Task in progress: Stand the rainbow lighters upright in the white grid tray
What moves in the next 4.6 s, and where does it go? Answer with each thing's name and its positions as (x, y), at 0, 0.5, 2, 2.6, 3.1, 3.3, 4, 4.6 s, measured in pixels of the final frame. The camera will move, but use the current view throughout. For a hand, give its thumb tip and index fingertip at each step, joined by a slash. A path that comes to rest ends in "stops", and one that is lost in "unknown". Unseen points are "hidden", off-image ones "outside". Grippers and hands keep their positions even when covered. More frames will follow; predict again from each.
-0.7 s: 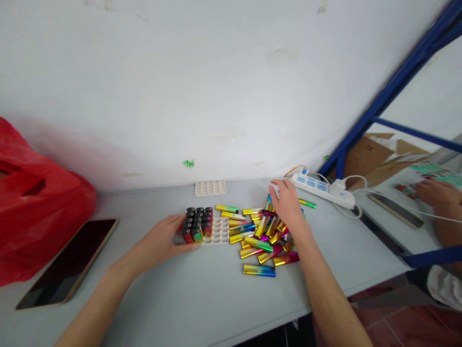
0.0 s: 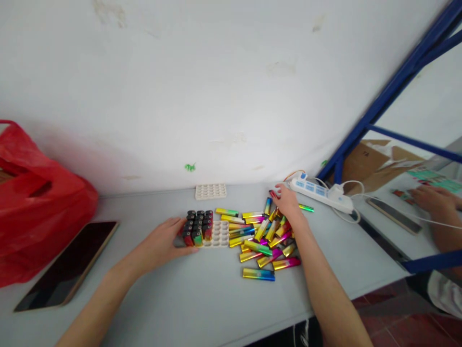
red and gold lighter: (274, 195) (263, 194) (227, 218) (209, 237) (205, 239) stops
blue and gold lighter: (268, 205) (268, 205) (268, 205) (268, 205) (267, 206) (266, 206) (240, 205) (234, 216)
right hand: (274, 196)/(273, 188) (258, 188)/(252, 191) (220, 218)/(226, 228) (205, 242)/(213, 240) (261, 196)/(262, 200) (269, 197)/(272, 199) (236, 202)/(239, 204) (224, 214)/(235, 228)

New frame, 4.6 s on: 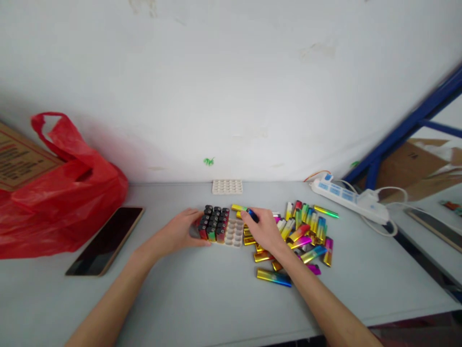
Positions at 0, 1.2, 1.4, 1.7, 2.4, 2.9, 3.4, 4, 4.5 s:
blue and gold lighter: (250, 215) (239, 215) (238, 215) (234, 217) stops
green and gold lighter: (240, 208) (240, 208) (240, 208) (240, 208) (240, 208) (242, 211) (263, 205) (265, 211) (261, 211)
right hand: (240, 212)/(251, 227) (236, 213)/(239, 218) (236, 214)/(237, 218) (234, 216)/(235, 220) (258, 207)/(255, 205) (250, 213)/(249, 211) (263, 192)/(260, 194) (260, 197)/(263, 218) (258, 196)/(258, 218)

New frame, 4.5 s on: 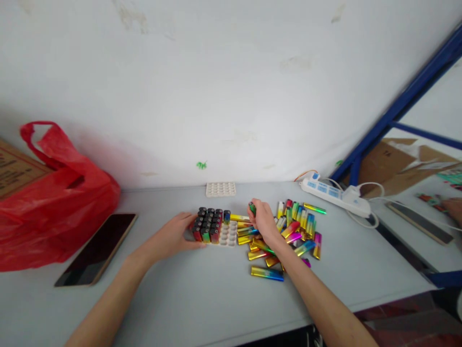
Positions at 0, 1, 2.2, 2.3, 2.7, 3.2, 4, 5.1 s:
green and gold lighter: (253, 209) (228, 221) stops
silver and gold lighter: hidden hidden (256, 199) (255, 198) (252, 205) (247, 211) (246, 205) (227, 228)
right hand: (250, 195)/(251, 216) (222, 221)/(235, 230) (258, 201)/(257, 201) (255, 199)/(255, 199) (253, 193)/(251, 199) (244, 198)/(250, 220) (246, 199)/(238, 213) (223, 231)/(234, 232)

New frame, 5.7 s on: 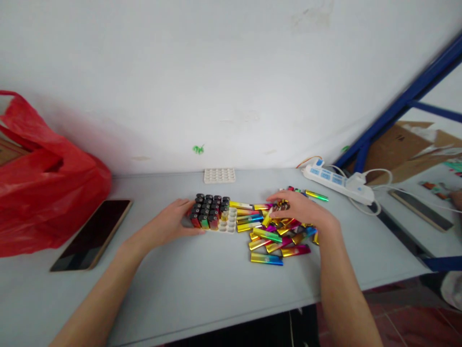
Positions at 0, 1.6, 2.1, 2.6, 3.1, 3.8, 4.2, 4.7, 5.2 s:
silver and gold lighter: (269, 216) hidden (245, 200) (240, 199) (227, 217) (224, 216) stops
green and gold lighter: (317, 196) (317, 196) (317, 196) (317, 196) (317, 196) (317, 196) (315, 195) (310, 181) (260, 176)

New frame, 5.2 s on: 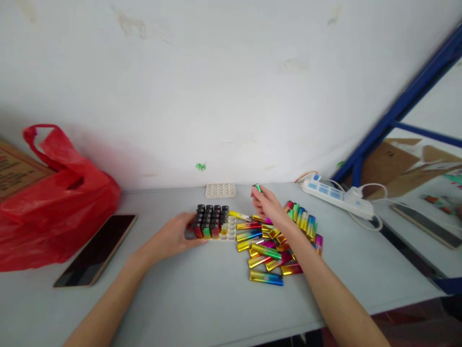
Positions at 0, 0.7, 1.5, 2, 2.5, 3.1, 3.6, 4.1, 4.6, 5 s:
white grid tray holding lighters: (216, 227) (216, 228) (217, 229) (216, 229) (214, 229) (215, 228) (215, 227) (216, 228) (214, 235) (214, 237)
green and gold lighter: (258, 191) (252, 210) (233, 229) (224, 230) (224, 230) (220, 242) stops
silver and gold lighter: (278, 213) (278, 213) (278, 213) (278, 213) (278, 213) (279, 209) (268, 197) (261, 204) (251, 211) (253, 210)
right hand: (250, 187)/(253, 198) (241, 206)/(253, 220) (228, 225)/(240, 235) (221, 233)/(229, 236) (223, 236)/(230, 236) (274, 206)/(277, 201) (264, 199)/(264, 197) unknown

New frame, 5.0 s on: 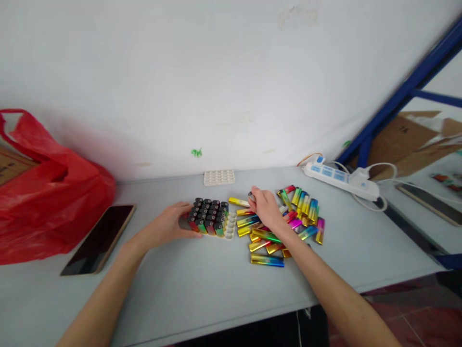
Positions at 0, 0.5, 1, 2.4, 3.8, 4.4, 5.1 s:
silver and gold lighter: (251, 197) (241, 194) (234, 205) (231, 210) stops
silver and gold lighter: (239, 201) (239, 201) hidden (240, 200) (250, 197) (244, 205) (232, 217)
right hand: (250, 186)/(255, 210) (240, 193)/(238, 199) (233, 204)/(238, 203) (246, 201)/(245, 200) (241, 195)/(252, 208) (239, 202)/(239, 205) (234, 218)/(229, 218)

